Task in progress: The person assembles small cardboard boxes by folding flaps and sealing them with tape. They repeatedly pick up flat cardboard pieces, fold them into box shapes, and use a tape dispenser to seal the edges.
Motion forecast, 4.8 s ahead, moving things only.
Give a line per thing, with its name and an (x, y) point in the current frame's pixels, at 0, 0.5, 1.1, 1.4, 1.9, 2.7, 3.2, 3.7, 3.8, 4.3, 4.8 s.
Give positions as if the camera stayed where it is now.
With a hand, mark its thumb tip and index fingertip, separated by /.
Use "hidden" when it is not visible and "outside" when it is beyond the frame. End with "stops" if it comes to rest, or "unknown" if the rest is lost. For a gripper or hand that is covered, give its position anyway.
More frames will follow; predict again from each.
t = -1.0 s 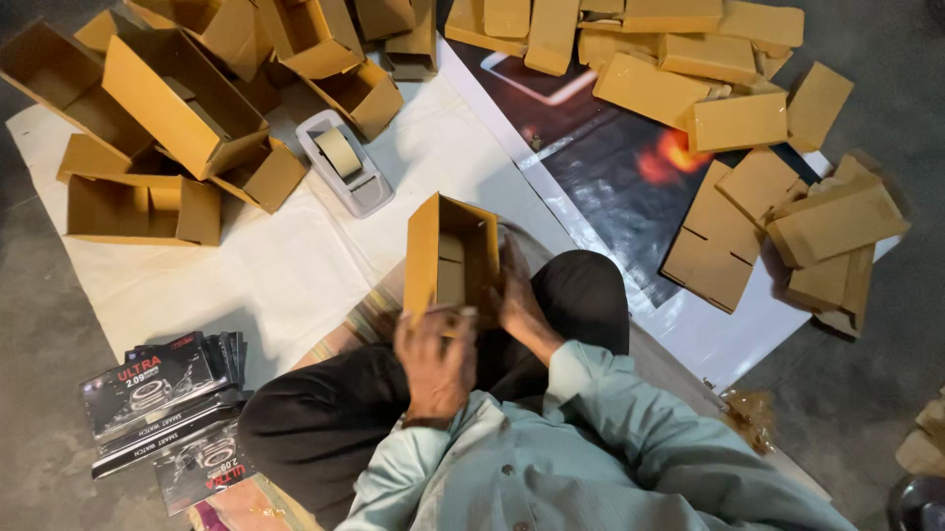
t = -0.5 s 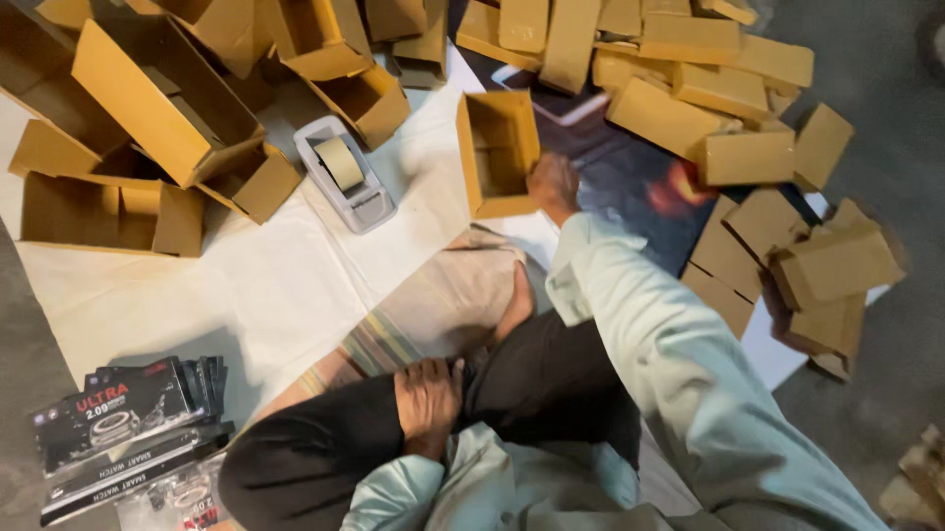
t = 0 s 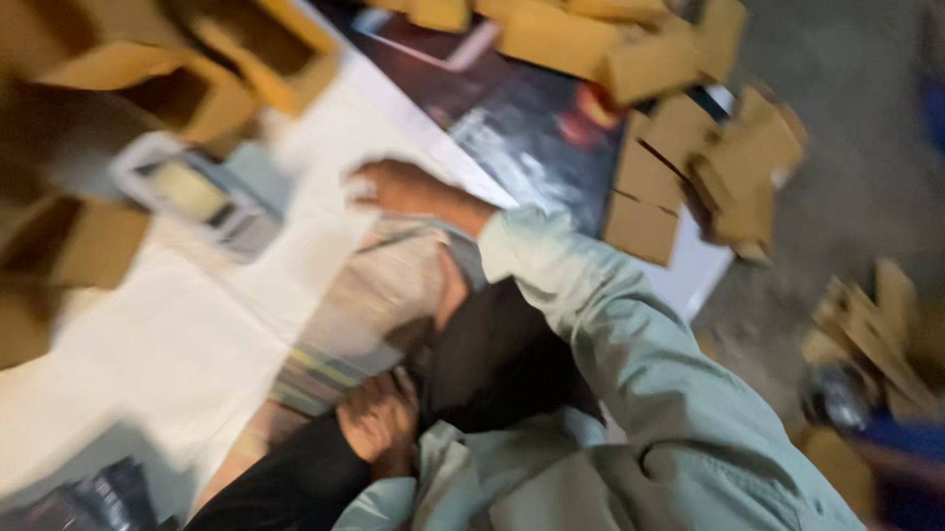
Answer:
foldable brown cardboard box blank: (644, 192) (644, 192) (646, 201) (635, 201) (715, 196) (299, 344) (283, 360) (286, 355) (288, 353) (297, 351) (306, 347)
left hand: (394, 368)/(387, 388) (384, 383)/(378, 406) (389, 382)/(382, 401) (388, 379)/(381, 400) (408, 374)/(398, 371) (185, 398)/(184, 392) (233, 398)/(155, 394) (212, 401)/(175, 377) (211, 396)/(177, 374) (274, 381)/(206, 358) (252, 374)/(235, 336)
right hand: (352, 208)/(342, 175) (491, 395)/(486, 380) (588, 240)/(653, 228) (593, 250)/(628, 233) (783, 255)/(788, 241) (371, 275)/(372, 231) (347, 291)/(346, 261) (349, 283)/(367, 290) (351, 274)/(357, 267) (341, 325)/(333, 262) (350, 289)/(321, 276)

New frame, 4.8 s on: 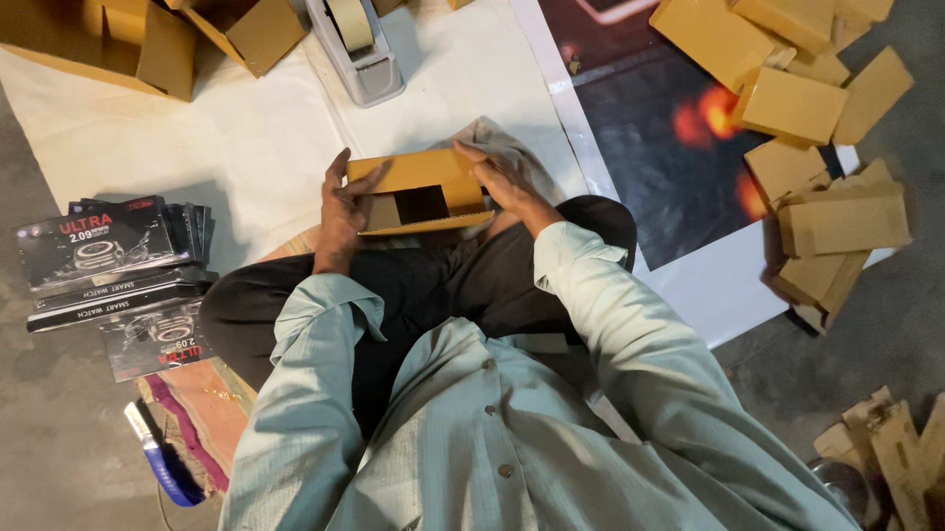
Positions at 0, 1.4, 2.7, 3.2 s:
foldable brown cardboard box blank: (418, 192) (430, 190) (445, 191) (451, 184)
left hand: (367, 194)/(371, 154) (398, 180)/(386, 170) (408, 192)/(386, 168) (412, 178)/(400, 168)
right hand: (472, 165)/(454, 144) (481, 173)/(504, 147) (499, 173)/(510, 167) (509, 167)/(508, 159)

